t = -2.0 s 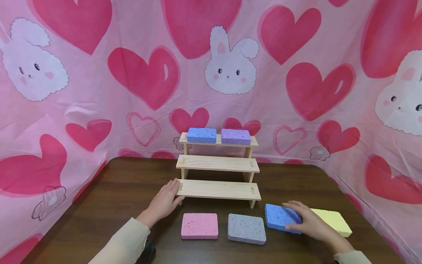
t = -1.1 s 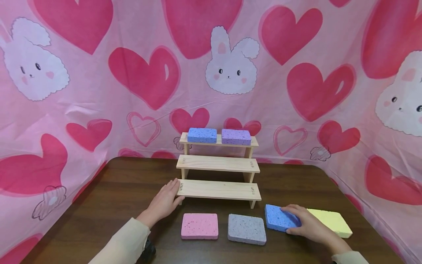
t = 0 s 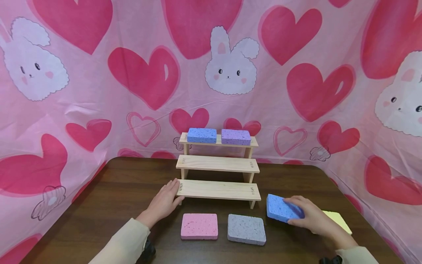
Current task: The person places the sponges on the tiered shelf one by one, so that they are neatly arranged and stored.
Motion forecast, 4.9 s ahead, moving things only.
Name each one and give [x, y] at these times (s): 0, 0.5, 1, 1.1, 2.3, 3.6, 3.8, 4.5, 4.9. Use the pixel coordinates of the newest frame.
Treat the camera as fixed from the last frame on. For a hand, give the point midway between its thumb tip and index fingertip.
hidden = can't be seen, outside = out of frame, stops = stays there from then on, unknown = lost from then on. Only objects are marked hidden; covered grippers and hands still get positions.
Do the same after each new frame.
blue sponge: [285, 209] [285, 200] [280, 191] [278, 188] [255, 168] [226, 159] [223, 159] [207, 155] [202, 157]
right hand: [286, 214] [286, 205] [282, 194] [280, 191] [257, 170] [227, 162] [225, 162] [208, 157] [203, 160]

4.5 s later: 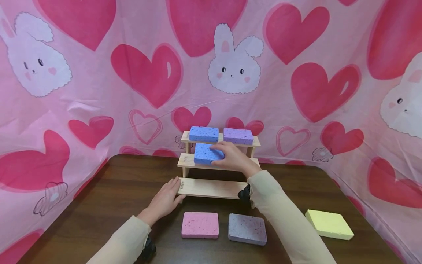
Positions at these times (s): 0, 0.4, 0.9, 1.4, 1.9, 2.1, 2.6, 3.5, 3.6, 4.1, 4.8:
right hand: [210, 156] [205, 158] [202, 161] [202, 160] [202, 160] [202, 161] [209, 158] [225, 159] [228, 160] [241, 163] [263, 166]

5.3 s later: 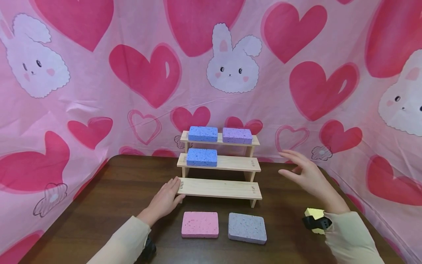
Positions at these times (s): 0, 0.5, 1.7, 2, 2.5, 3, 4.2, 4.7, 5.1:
yellow sponge: [316, 217] [316, 217] [316, 217] [316, 217] [316, 217] [328, 224] [323, 214] [316, 204] [312, 198]
right hand: [281, 165] [298, 167] [333, 204] [331, 212] [326, 220] [326, 223] [325, 215] [318, 202] [314, 196]

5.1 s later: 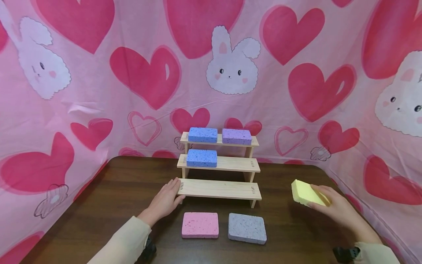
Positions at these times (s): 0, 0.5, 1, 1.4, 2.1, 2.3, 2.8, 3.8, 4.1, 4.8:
yellow sponge: [311, 195] [301, 189] [288, 181] [277, 176] [258, 164] [253, 163] [243, 161] [235, 160] stops
right hand: [313, 196] [303, 189] [289, 183] [277, 177] [258, 165] [253, 163] [243, 162] [233, 161] stops

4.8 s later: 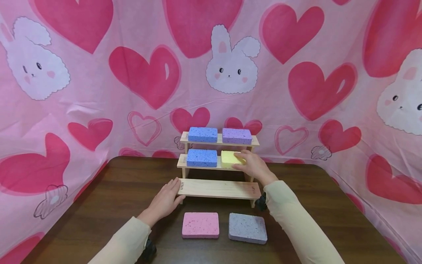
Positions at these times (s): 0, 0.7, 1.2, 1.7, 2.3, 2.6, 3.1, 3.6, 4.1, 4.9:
right hand: [233, 161] [242, 156] [246, 160] [250, 169] [252, 191] [253, 202] [253, 213] [251, 225] [248, 232] [249, 235]

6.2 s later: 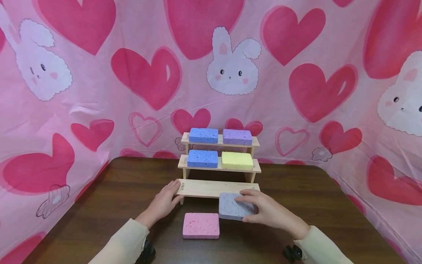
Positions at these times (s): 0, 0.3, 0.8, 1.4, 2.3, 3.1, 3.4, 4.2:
gray sponge: [237, 206] [232, 201] [222, 192] [212, 186] [202, 186] stops
right hand: [239, 213] [234, 207] [223, 199] [213, 191] [202, 192] stops

